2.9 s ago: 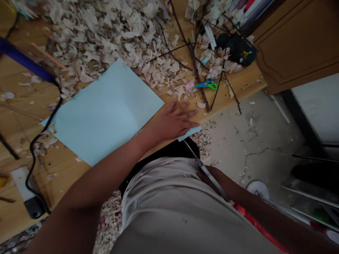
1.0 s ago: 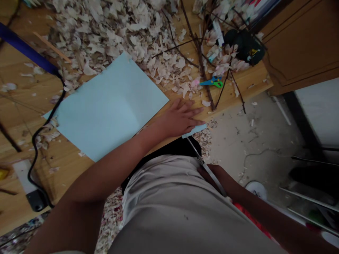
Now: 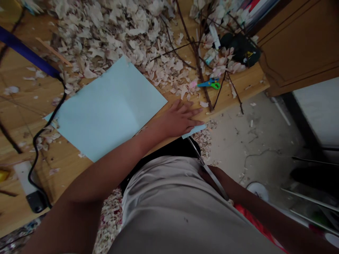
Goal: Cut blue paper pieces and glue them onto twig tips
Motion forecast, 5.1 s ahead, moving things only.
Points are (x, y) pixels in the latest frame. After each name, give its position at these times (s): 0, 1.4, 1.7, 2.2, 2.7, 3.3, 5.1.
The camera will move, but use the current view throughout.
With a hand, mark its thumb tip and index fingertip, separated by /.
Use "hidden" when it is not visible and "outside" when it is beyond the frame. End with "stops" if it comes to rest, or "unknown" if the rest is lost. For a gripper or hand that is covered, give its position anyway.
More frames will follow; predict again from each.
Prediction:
large white-handled scissors: hidden (218, 169) (214, 161) (211, 158) (212, 160) (214, 162) hidden
small light blue paper strip: (194, 131) (192, 132) (185, 131) (185, 130) (188, 131) (188, 131) hidden

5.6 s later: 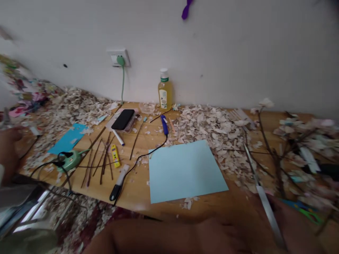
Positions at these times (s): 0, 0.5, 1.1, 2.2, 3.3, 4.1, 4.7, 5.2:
large white-handled scissors: (261, 192) (257, 189) (248, 196) (231, 180) (238, 188) stops
small light blue paper strip: hidden hidden (177, 159) (183, 160) (169, 165) (150, 167) (150, 167) (154, 169)
large light blue paper sheet: (184, 171) (184, 171) (184, 171) (184, 171) (184, 171) (177, 171) (179, 171) (227, 152)
left hand: outside (180, 165)/(186, 164) (175, 156)/(179, 153) (183, 164)/(185, 159) (165, 165)/(166, 162) (148, 170)/(147, 168) (146, 172)/(147, 169) (151, 172)/(151, 169)
right hand: (251, 194)/(248, 197) (254, 200)/(260, 199) (254, 210)/(256, 204) (237, 193)/(242, 187) (209, 193)/(203, 183) (203, 161)/(209, 151) (206, 149)/(205, 145) (263, 125)/(262, 128)

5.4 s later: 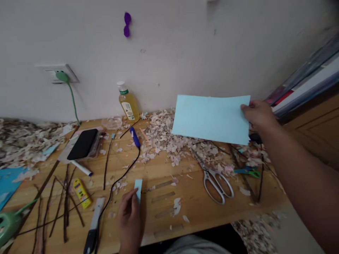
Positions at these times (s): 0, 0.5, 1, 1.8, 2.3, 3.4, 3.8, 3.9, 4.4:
large light blue paper sheet: (195, 140) (193, 121) stops
pale pink petal scrap: (177, 206) (177, 206) (177, 206) (177, 206) (177, 206) (179, 214) stops

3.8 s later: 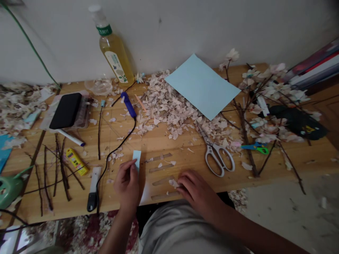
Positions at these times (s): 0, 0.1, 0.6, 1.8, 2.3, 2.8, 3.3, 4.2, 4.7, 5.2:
pale pink petal scrap: (174, 183) (174, 183) (173, 184) hidden (172, 181) (172, 181) (168, 186) (167, 188) stops
right hand: (180, 187)/(177, 185) (181, 188)/(178, 188) (178, 190)/(179, 191) (172, 188)/(171, 184) (187, 172)/(189, 172) (174, 181)/(171, 182) (171, 183)/(171, 184) (172, 190)/(171, 185) (173, 190)/(172, 186) (171, 188)/(170, 189)

